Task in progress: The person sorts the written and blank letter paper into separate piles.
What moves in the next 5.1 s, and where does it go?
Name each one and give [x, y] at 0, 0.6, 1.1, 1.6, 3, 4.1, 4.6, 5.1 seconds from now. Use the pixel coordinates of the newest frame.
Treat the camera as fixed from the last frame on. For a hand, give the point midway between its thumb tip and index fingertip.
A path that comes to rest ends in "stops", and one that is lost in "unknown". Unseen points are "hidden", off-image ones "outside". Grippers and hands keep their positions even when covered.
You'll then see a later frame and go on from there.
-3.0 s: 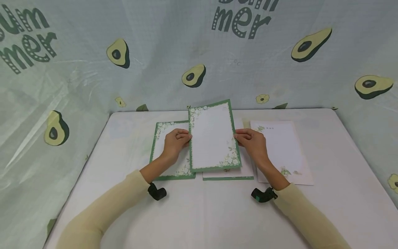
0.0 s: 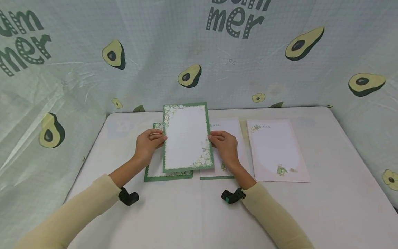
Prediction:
green-bordered letter paper: [187, 137] [180, 137] [175, 139] [171, 139] [169, 142] [169, 145] [169, 148] [170, 148]
left hand: [162, 134] [155, 135] [150, 136] [146, 136] [144, 141] [145, 144] stops
right hand: [207, 135] [200, 136] [195, 138] [191, 136] [187, 140] [187, 144] stops

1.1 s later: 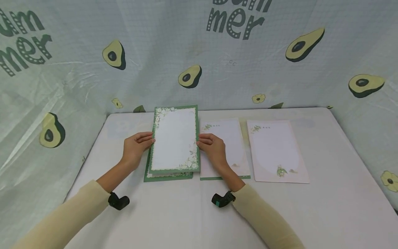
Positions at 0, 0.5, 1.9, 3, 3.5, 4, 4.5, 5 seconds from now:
green-bordered letter paper: [175, 139] [171, 139] [169, 142] [169, 145] [170, 148] stops
left hand: [150, 136] [146, 137] [144, 141] [145, 144] [146, 144] [146, 146] [146, 142] [163, 142]
right hand: [195, 139] [191, 137] [187, 140] [187, 144] [187, 144] [187, 145] [193, 144] [228, 139]

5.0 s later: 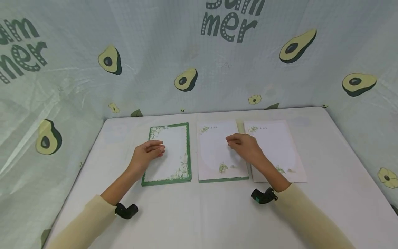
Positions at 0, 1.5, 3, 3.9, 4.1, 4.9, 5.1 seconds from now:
pink letter paper with writing: [221, 148] [221, 148] [219, 147] [222, 147] [223, 145] [234, 139] [238, 139]
left hand: [160, 146] [195, 145] [196, 144] [199, 143] [200, 142] [209, 137] [212, 137]
right hand: [225, 141] [240, 141] [238, 139] [238, 140] [240, 139] [253, 133] [257, 134]

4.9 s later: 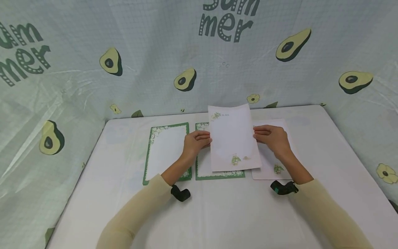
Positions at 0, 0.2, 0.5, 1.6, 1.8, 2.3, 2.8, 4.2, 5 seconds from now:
pink letter paper with writing: [233, 138] [237, 138] [241, 138] [253, 138] [256, 138] [262, 139] [269, 138] [276, 143] [273, 145]
left hand: [208, 136] [211, 136] [215, 136] [228, 136] [231, 137] [237, 138] [244, 138] [249, 142] [245, 143]
right hand: [251, 132] [255, 132] [259, 133] [271, 133] [274, 132] [281, 132] [288, 131] [295, 137] [292, 141]

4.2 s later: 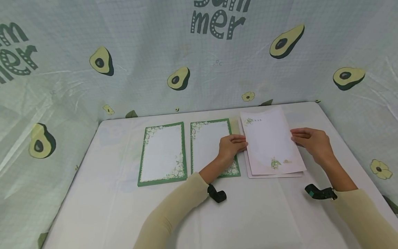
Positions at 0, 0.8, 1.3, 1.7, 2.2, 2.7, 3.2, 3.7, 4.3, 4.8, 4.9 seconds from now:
left hand: [244, 140] [240, 141] [212, 134] [191, 139] [186, 142] stops
right hand: [289, 134] [287, 139] [288, 135] [266, 135] [245, 140] [234, 140] [231, 141] [229, 141] stops

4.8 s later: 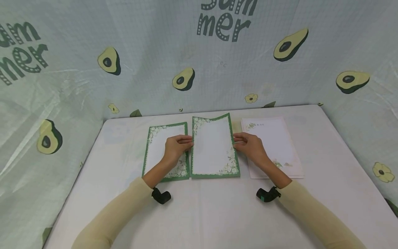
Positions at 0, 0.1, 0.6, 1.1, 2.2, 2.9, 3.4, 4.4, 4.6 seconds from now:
green-bordered letter paper: [213, 146] [213, 146] [213, 142] [211, 139] [205, 138] [204, 138] [199, 138] [192, 139] [190, 138]
left hand: [190, 141] [190, 140] [189, 136] [186, 134] [180, 134] [178, 135] [174, 135] [166, 136] [165, 136]
right hand: [231, 140] [231, 140] [232, 137] [231, 135] [225, 134] [223, 135] [219, 134] [211, 135] [210, 134]

